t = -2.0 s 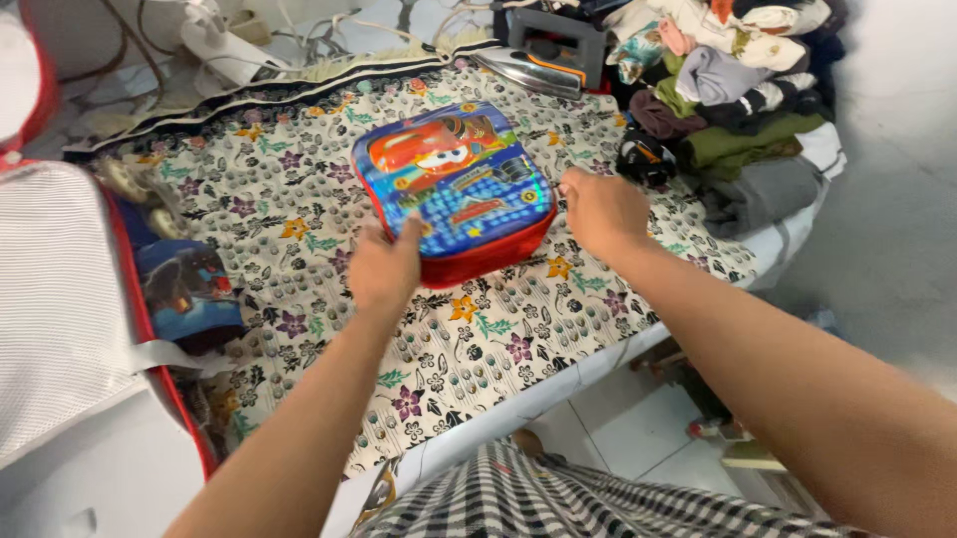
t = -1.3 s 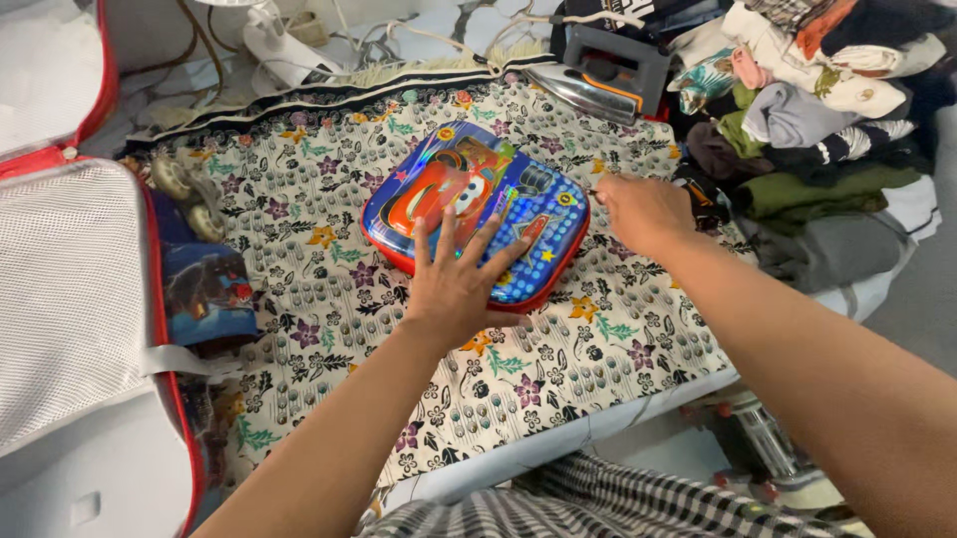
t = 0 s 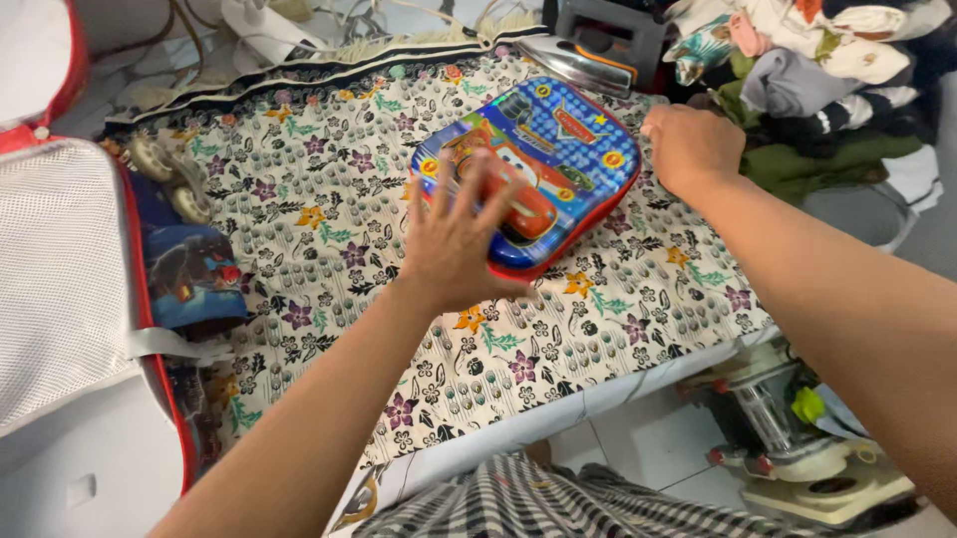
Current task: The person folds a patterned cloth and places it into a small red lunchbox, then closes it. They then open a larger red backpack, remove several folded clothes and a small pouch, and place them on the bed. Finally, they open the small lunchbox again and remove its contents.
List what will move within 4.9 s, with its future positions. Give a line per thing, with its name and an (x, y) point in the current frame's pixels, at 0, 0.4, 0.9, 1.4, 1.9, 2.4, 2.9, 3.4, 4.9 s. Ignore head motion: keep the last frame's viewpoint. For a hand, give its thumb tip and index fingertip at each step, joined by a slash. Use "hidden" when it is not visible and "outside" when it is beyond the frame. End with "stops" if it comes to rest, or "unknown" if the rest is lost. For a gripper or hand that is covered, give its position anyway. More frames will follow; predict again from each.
red and blue Cars lunchbox: (526, 176) (515, 179) (512, 184) (487, 192) (503, 193) (511, 178) (505, 164) (435, 193) (444, 174)
bundle of navy, patterned and beige clothes: hidden hidden hidden hidden hidden hidden hidden (529, 176) (505, 202)
left hand: (522, 296)/(513, 184) (508, 295)/(523, 186) (510, 300)/(527, 185) (455, 276)/(506, 182) (462, 266)/(511, 174) (446, 228)/(500, 160) (496, 237)/(470, 155) (279, 204)/(312, 215) (415, 178)/(397, 145)
right hand: (655, 127)/(651, 131) (654, 165)/(653, 166) (615, 227)/(624, 233) (538, 290)/(540, 288) (520, 298)/(528, 302) (477, 275)/(491, 280) (622, 123)/(598, 153) (545, 163)/(543, 139) (522, 193)/(533, 191)

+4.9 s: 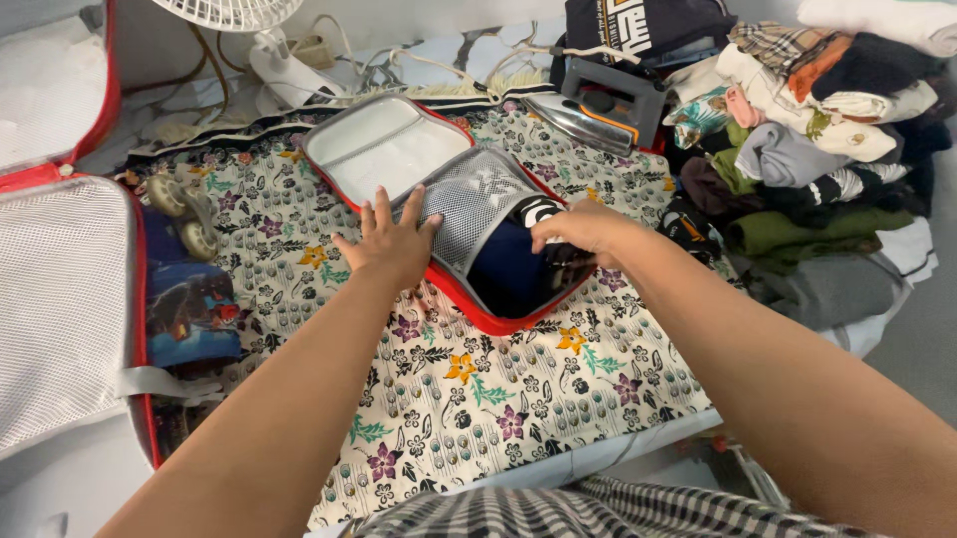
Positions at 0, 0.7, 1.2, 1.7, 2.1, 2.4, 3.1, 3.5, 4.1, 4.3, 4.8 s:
red and blue Cars lunchbox: (464, 221) (470, 199) (493, 169) (480, 187) (486, 193) (484, 189) (517, 202) (508, 183) stops
bundle of navy, patterned and beige clothes: (520, 251) (552, 234) (572, 215) (555, 226) (583, 239) (616, 244) (700, 84) outside (819, 12) (812, 17) (793, 21)
left hand: (434, 220)/(419, 185) (410, 222)/(398, 161) (416, 183)/(401, 125) (483, 205)/(453, 182) (464, 213)/(453, 186) (460, 221)/(451, 186) (499, 186)/(470, 153) (765, 23)/outside (804, 87)/(796, 15) (795, 89)/(781, 19) (562, 129)/(557, 112)
right hand: (538, 245)/(549, 243) (605, 220)/(598, 209) (628, 208)/(616, 195) (591, 197)/(599, 196) (633, 219)/(628, 214) (686, 217)/(682, 214) (808, 80)/(801, 76) outside (887, 6)/outside (866, 16)/outside (790, 18)/(794, 29)

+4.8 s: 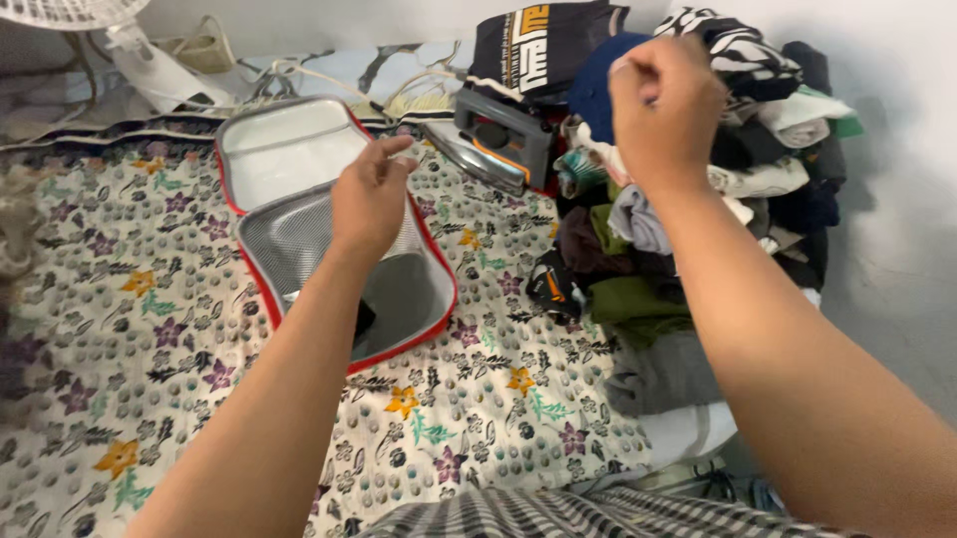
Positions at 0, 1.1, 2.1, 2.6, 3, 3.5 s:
red and blue Cars lunchbox: (317, 239) (319, 227) (316, 220) (316, 220) (318, 229) (320, 202)
rolled black garment: (362, 318) (434, 289) (796, 69) (773, 47) stops
left hand: (402, 165)/(403, 145) (301, 269)/(274, 222) (687, 158)/(693, 90) (502, 123)/(491, 71) (220, 178)/(199, 175) (123, 140)/(218, 147)
right hand: (616, 74)/(624, 86) (462, 278)/(466, 278) (836, 52)/(866, 45) (740, 26)/outside (427, 267)/(434, 238) (461, 243)/(443, 210)

